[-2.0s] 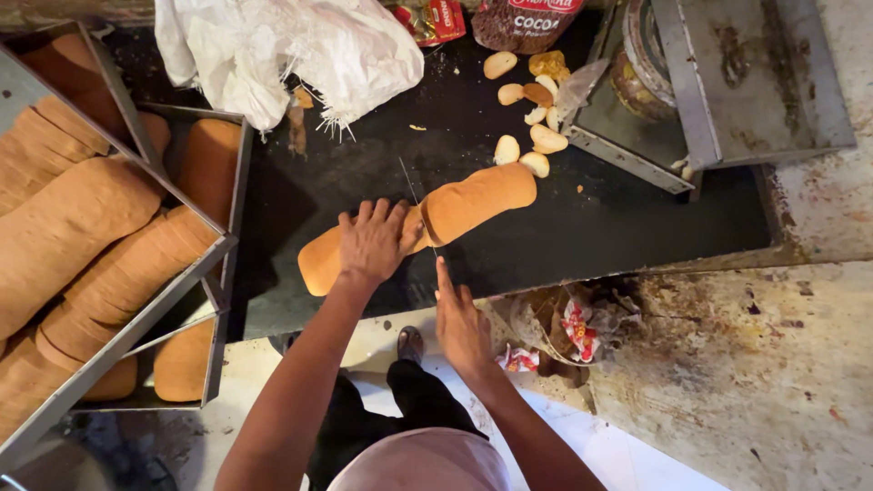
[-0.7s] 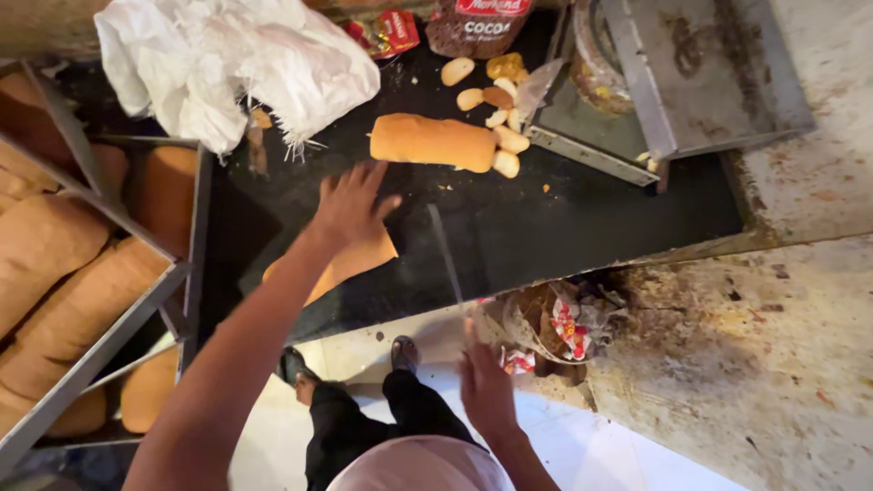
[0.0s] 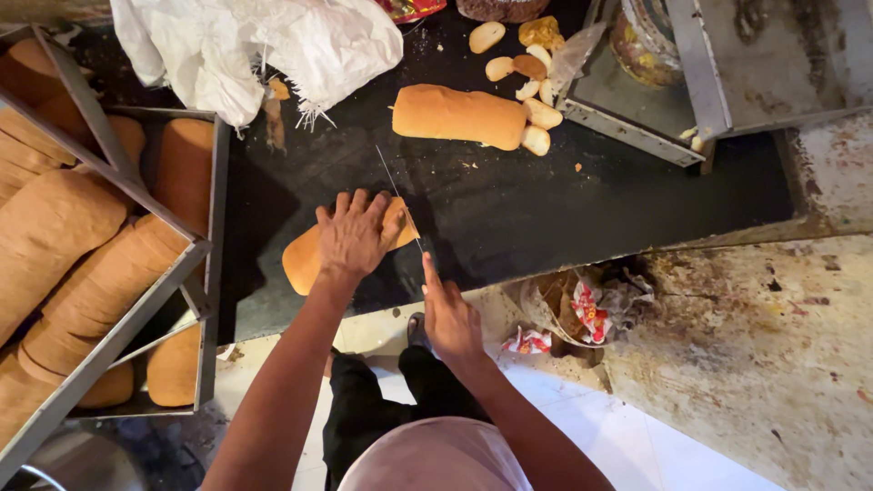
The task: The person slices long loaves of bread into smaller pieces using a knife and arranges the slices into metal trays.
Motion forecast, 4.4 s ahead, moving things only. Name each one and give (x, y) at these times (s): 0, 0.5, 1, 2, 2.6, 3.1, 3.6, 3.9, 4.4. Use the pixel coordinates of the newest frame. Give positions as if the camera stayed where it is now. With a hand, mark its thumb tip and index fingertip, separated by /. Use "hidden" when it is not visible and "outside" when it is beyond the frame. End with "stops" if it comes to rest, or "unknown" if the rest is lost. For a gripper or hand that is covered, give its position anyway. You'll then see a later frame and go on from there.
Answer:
long bread knife: (411, 225) (411, 225) (419, 223) (397, 218) (394, 226) (395, 225) (416, 272) (394, 230) (388, 225)
left hand: (401, 216)/(384, 195) (399, 219)/(383, 196) (398, 223)/(379, 200) (393, 225)/(374, 204) (386, 223)/(365, 199) stops
right hand: (427, 297)/(429, 260) (425, 292)/(427, 254) (432, 296)/(438, 256) (416, 285)/(417, 247) (413, 296)/(415, 254) (410, 294)/(413, 251) (431, 331)/(432, 292) (412, 293)/(413, 253) (406, 293)/(409, 252)

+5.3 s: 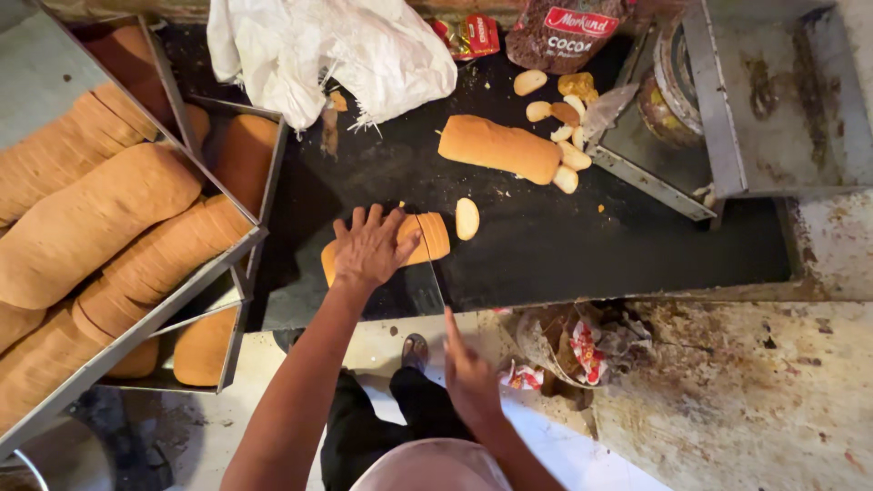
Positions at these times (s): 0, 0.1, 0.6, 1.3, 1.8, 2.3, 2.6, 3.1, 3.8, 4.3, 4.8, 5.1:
long bread knife: (438, 284) (440, 288) (425, 239) (423, 243) (421, 237) (418, 240) (417, 242) (414, 237) (409, 244) (410, 246) (411, 258) (412, 252)
left hand: (419, 238)/(400, 215) (418, 239)/(400, 215) (415, 239)/(396, 212) (416, 240)/(397, 215) (414, 239)/(392, 216) (407, 238)/(389, 216) (407, 238)/(390, 217) (406, 239)/(389, 216) (399, 239)/(380, 218) stops
right hand: (445, 341)/(450, 304) (446, 344)/(452, 307) (430, 306)/(439, 265) (433, 314)/(439, 274) (427, 304)/(436, 264) (423, 306)/(431, 265) (423, 308)/(432, 268) (424, 306)/(431, 266) (416, 313)/(425, 270) (418, 319)/(427, 278) stops

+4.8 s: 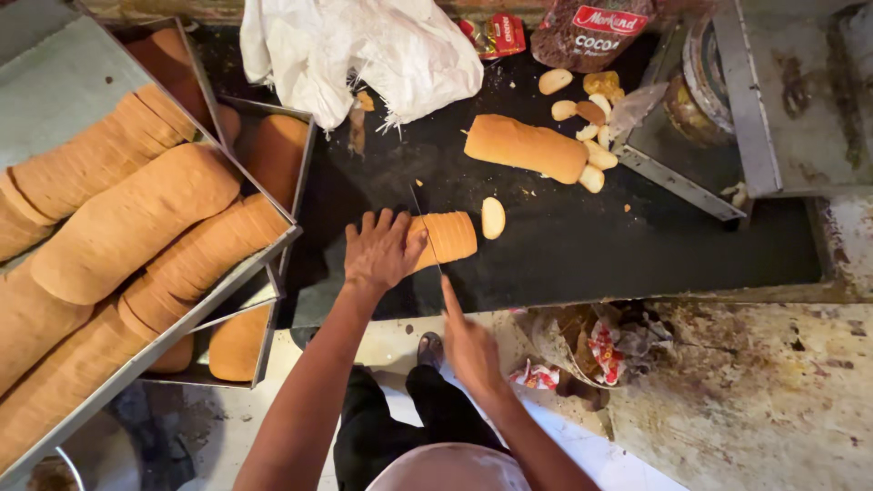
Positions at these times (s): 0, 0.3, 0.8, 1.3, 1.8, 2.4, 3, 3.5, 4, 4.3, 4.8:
long bread knife: (436, 256) (439, 251) (430, 243) (430, 245) (420, 242) (432, 270) (433, 274) (418, 246) (411, 242) (433, 284) (412, 248)
left hand: (423, 235)/(403, 216) (422, 240)/(404, 219) (420, 240)/(403, 221) (421, 241)/(402, 222) (413, 238)/(396, 222) (410, 238)/(394, 224) (410, 242)/(395, 226) (406, 241)/(394, 224) (406, 243)/(392, 230) stops
right hand: (444, 317)/(450, 278) (446, 320)/(455, 279) (437, 310)/(446, 269) (441, 307)/(445, 268) (429, 311)/(438, 266) (444, 338)/(449, 295) (443, 337)/(449, 296) (427, 312)/(435, 268) (427, 310)/(432, 270) (444, 347)/(448, 307) (422, 318)/(428, 275)

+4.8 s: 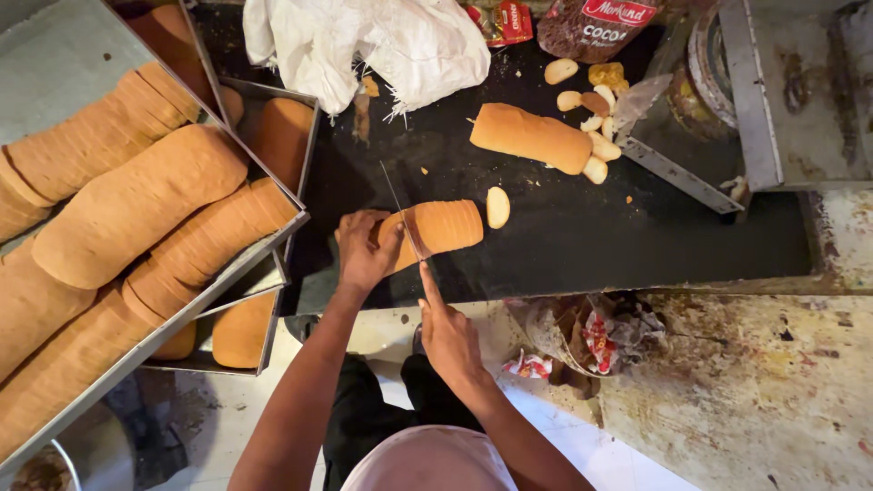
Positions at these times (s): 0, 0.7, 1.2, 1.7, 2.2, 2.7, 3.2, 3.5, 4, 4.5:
long bread knife: (413, 237) (419, 259) (435, 242) (420, 236) (432, 264) (422, 242) (416, 234) (425, 260) (418, 243) (406, 232)
half loaf of bread: (415, 233) (415, 233) (431, 231) stops
left hand: (401, 229)/(389, 218) (401, 228)/(390, 219) (411, 222)/(392, 200) (409, 229)/(391, 214) (408, 228)/(393, 211) (407, 231)/(393, 212) (405, 231)/(388, 213) stops
right hand: (421, 307)/(429, 264) (429, 322)/(435, 281) (445, 313)/(455, 272) (429, 306)/(436, 264) (442, 330)/(448, 288) (435, 307)/(440, 266) (427, 303)/(434, 259) (435, 323)/(441, 281) (430, 312)/(438, 270) (417, 302)/(426, 257)

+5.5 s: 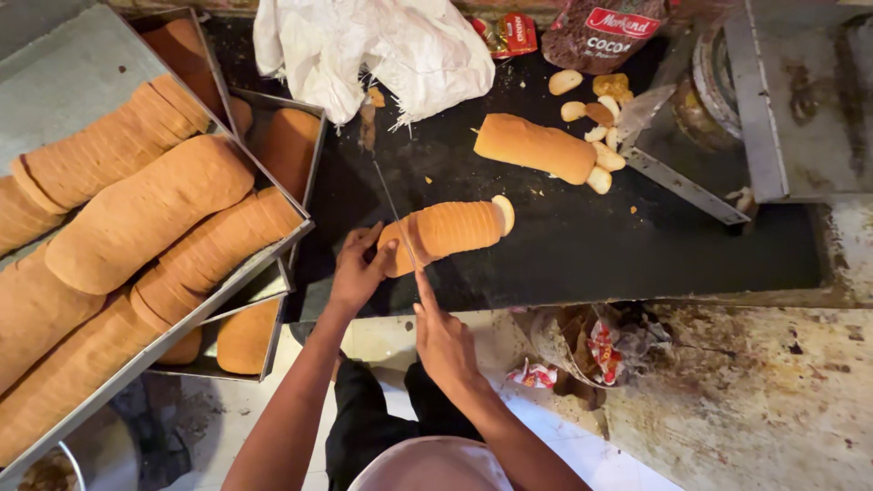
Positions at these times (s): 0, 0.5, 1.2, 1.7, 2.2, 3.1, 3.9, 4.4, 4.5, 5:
long bread knife: (405, 239) (406, 252) (406, 261) (394, 247) (397, 252) (394, 248) (403, 271) (400, 266) (394, 254) (390, 271)
half loaf of bread: (436, 233) (437, 233) (438, 235) (442, 233) (441, 233) (444, 231) (448, 228) stops
bread heel slice: hidden hidden hidden hidden hidden hidden (383, 247) (382, 243) (378, 247) (362, 265)
left hand: (394, 243)/(383, 223) (393, 246)/(382, 228) (390, 250)/(384, 231) (387, 249)/(383, 231) (387, 247)/(380, 228) (383, 250)/(382, 232) (383, 247)/(382, 234) (390, 256)/(377, 233) (386, 257)/(371, 233) (355, 281)/(364, 249)
right hand: (417, 314)/(427, 269) (418, 328)/(426, 285) (419, 328)/(426, 285) (404, 317)/(412, 272) (411, 328)/(416, 285) (401, 319)/(409, 276) (408, 337)/(413, 295) (407, 330)/(414, 288) (402, 320)/(408, 274) (400, 330)/(404, 286)

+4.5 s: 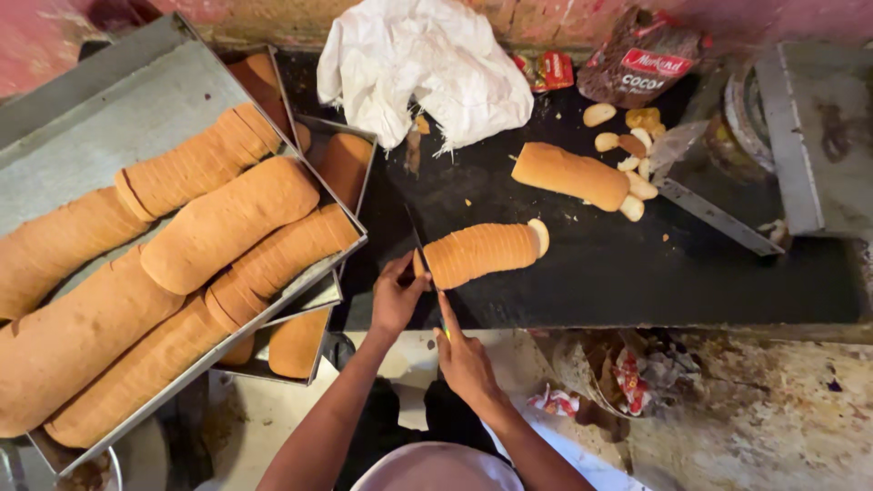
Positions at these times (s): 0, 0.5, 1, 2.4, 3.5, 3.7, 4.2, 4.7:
long bread knife: (432, 276) (425, 290) (412, 306) hidden (559, 202) stops
half loaf of bread: (476, 252) (482, 252) (482, 252) (482, 252) (482, 252) (482, 252) (486, 254) (499, 252)
bread heel slice: (419, 267) (404, 283) (405, 282) (292, 296) (429, 268) (411, 287) (451, 276) (443, 269)
left hand: (425, 277)/(413, 254) (397, 297)/(408, 268) (405, 290)/(393, 264) (280, 320)/(273, 297) (426, 297)/(430, 282) (420, 318)/(418, 302) (469, 314)/(452, 265) (470, 303)/(451, 264)
right hand: (438, 338)/(447, 294) (436, 347)/(443, 305) (435, 360)/(436, 320) unknown

